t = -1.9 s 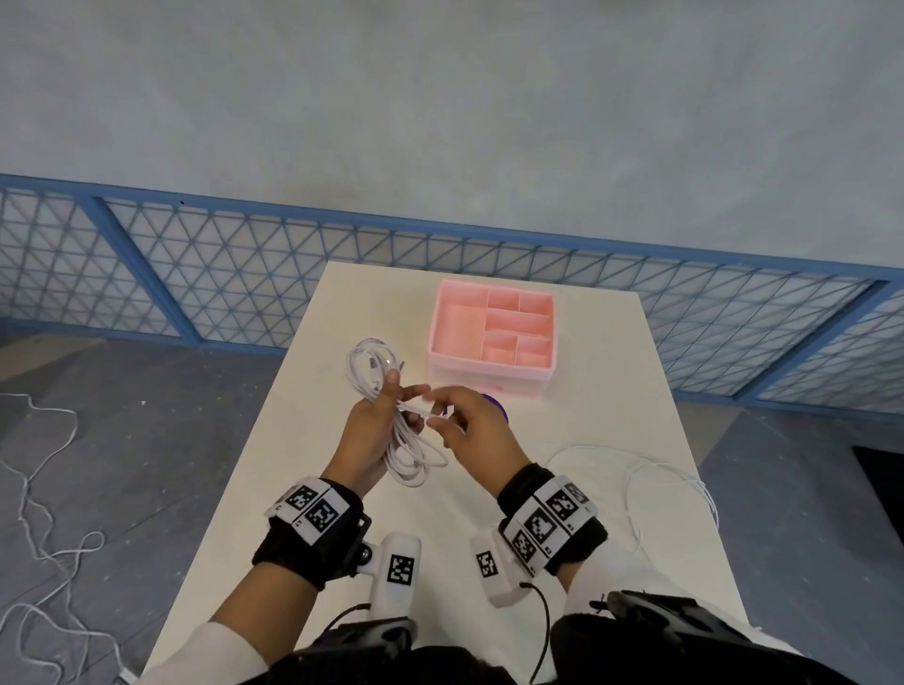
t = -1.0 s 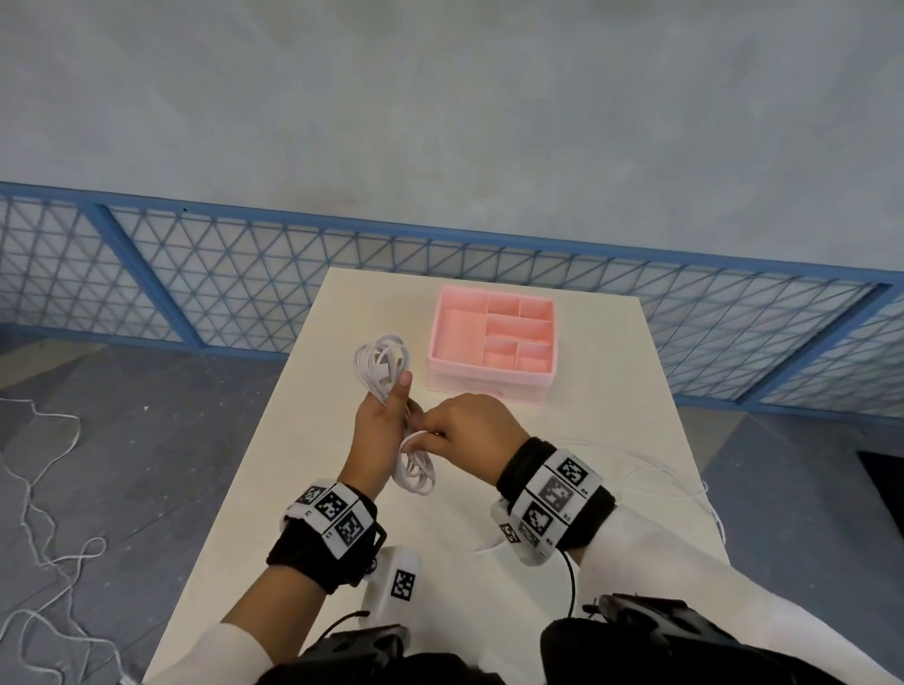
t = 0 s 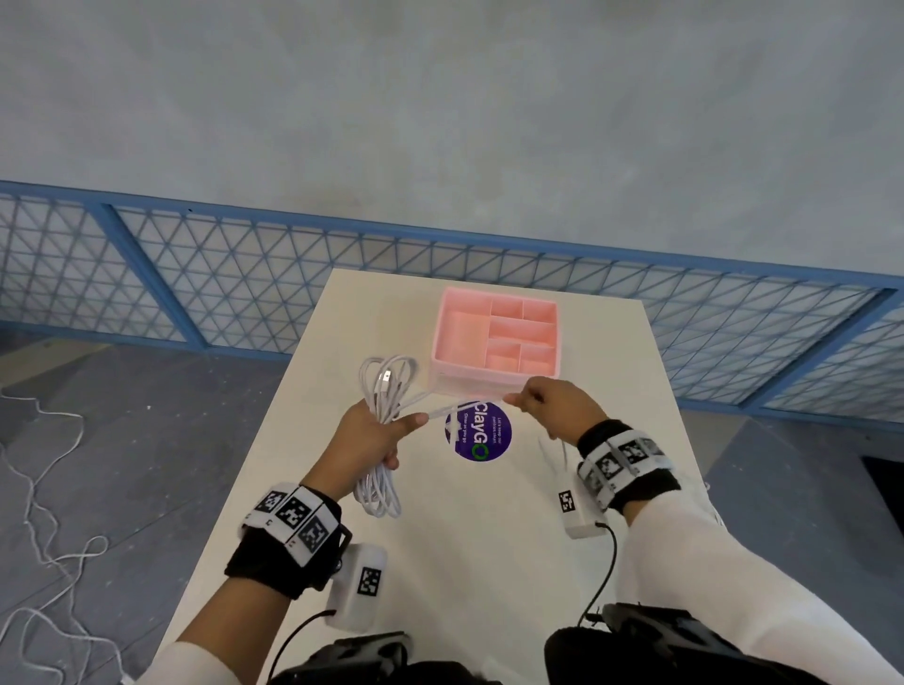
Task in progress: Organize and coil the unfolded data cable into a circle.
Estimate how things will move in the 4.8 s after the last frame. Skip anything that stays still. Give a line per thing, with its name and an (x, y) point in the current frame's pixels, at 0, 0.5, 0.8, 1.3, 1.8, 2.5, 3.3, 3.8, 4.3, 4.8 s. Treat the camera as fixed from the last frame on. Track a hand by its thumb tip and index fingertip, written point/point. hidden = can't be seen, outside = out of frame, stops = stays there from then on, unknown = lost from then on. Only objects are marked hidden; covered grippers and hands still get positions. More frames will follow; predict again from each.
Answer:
white data cable: (380, 431) (405, 428) (398, 430) (328, 398) (406, 431) (371, 430) (407, 436) (405, 436) (325, 402) (403, 437)
left hand: (427, 412)/(398, 424) (414, 376)/(433, 417) (412, 381)/(422, 416) (328, 356)/(339, 385) (411, 383)/(419, 427) (406, 411)/(390, 409) (418, 393)/(446, 416) (428, 407)/(439, 418) (328, 363)/(339, 376) (414, 391)/(430, 401)
right hand: (505, 393)/(527, 411) (422, 428)/(404, 420) (431, 432)/(427, 405) (468, 471)/(464, 468) (408, 446)/(462, 428) (487, 409)/(503, 423) (419, 434)/(402, 429) (431, 451)/(448, 433) (473, 500)/(470, 496) (406, 429)/(435, 440)

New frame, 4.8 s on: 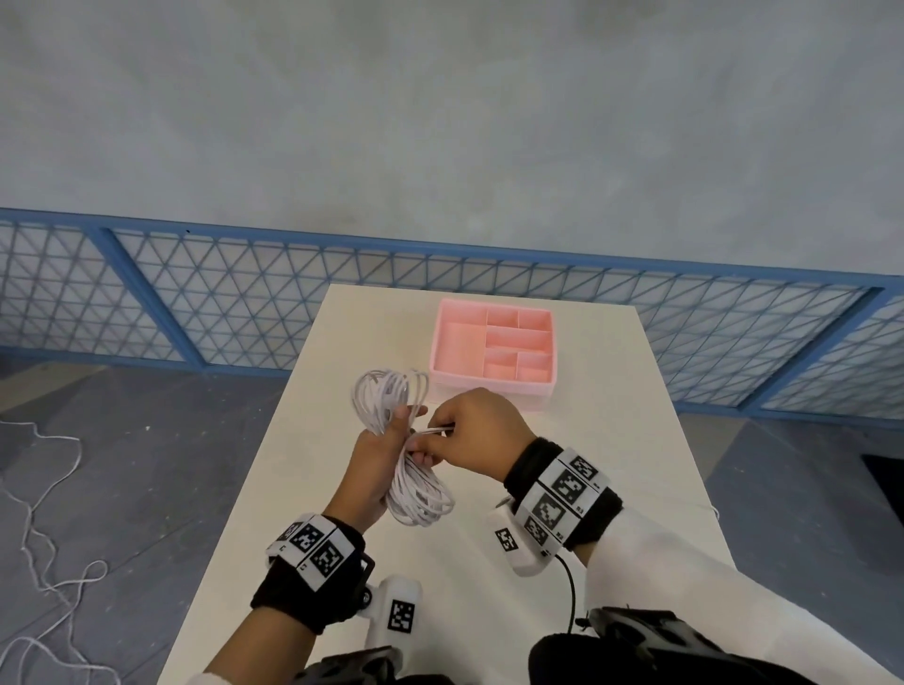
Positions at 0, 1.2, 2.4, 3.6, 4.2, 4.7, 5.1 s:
white data cable: (404, 446) (411, 455) (351, 430) (387, 452) (408, 455) (416, 452) (420, 447)
left hand: (413, 400)/(429, 411) (425, 422)/(449, 428) (369, 398)/(368, 397) (408, 418)/(407, 424) (414, 416)/(442, 425) (428, 424)/(428, 415) (428, 411)/(434, 408)
right hand: (406, 438)/(436, 448) (420, 444)/(397, 408) (430, 517)/(438, 514) (484, 398)/(467, 409) (421, 456)/(409, 423) (448, 451)/(449, 435) (483, 467)/(485, 478)

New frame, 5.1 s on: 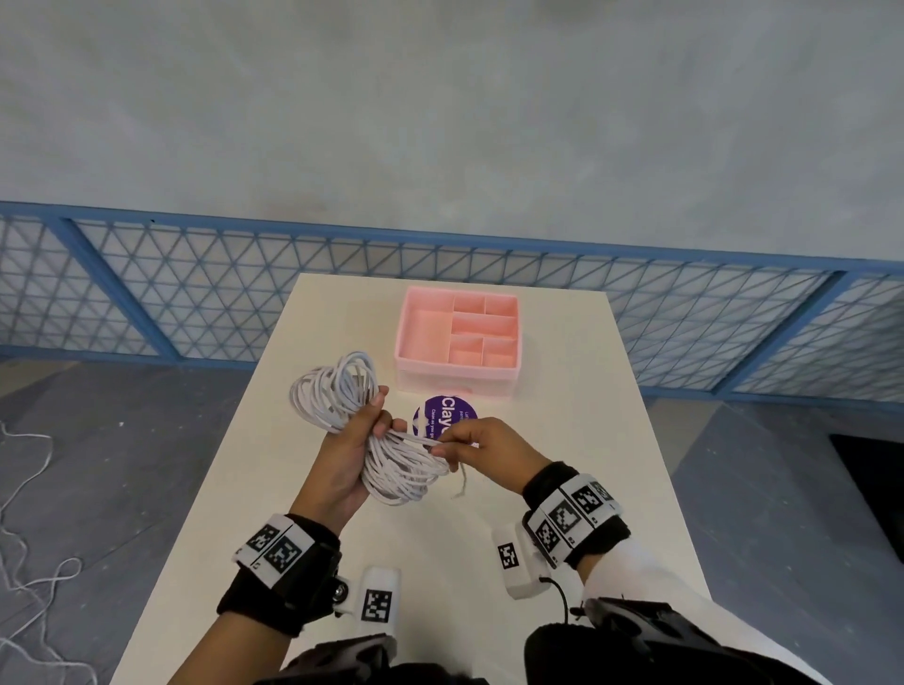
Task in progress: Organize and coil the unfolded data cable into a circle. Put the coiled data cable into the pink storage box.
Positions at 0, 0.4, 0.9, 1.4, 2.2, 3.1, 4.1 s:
white data cable: (370, 431) (339, 432) (358, 439) (378, 401) (477, 378) (428, 399) (450, 401)
clear drawer of the pink storage box: (456, 384) (456, 384) (456, 384) (456, 384) (456, 384) (446, 412) (448, 408)
left hand: (378, 395)/(383, 391) (340, 394)/(349, 396) (370, 403)/(375, 407) (391, 391)/(418, 390) (460, 407)/(466, 405) (444, 440)/(458, 445) (436, 430)/(452, 435)
right hand: (435, 449)/(436, 460) (470, 496)/(426, 501) (413, 416)/(407, 417) (381, 441)/(395, 390) (488, 405)/(499, 376) (453, 415)/(444, 385) (479, 411)/(473, 407)

